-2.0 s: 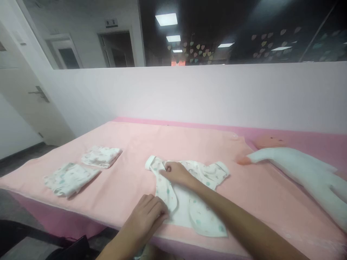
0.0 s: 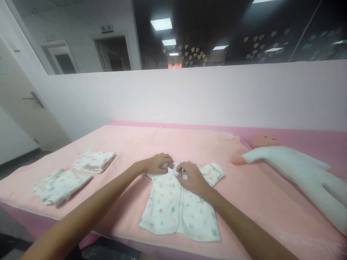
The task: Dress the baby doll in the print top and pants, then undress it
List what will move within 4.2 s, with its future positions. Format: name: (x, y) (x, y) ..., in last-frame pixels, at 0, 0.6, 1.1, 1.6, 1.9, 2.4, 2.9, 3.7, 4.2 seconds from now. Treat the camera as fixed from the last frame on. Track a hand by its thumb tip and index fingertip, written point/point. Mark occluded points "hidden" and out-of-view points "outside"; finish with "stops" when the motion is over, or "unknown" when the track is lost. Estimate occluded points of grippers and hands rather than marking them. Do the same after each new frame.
left hand: (165, 171)/(172, 169) (165, 160)/(164, 160) (151, 160)/(145, 164) (146, 161)/(141, 161) (171, 162)/(170, 161) (191, 169)/(190, 169) (189, 171)/(189, 165) (173, 188)/(177, 180) (162, 213)/(171, 194)
right hand: (178, 175)/(178, 174) (179, 174)/(179, 170) (209, 166)/(209, 165) (220, 166)/(224, 172) (223, 166)/(221, 170) (215, 177)/(215, 174) (192, 227)/(196, 231) (206, 256)/(192, 218) (223, 248)/(210, 213)

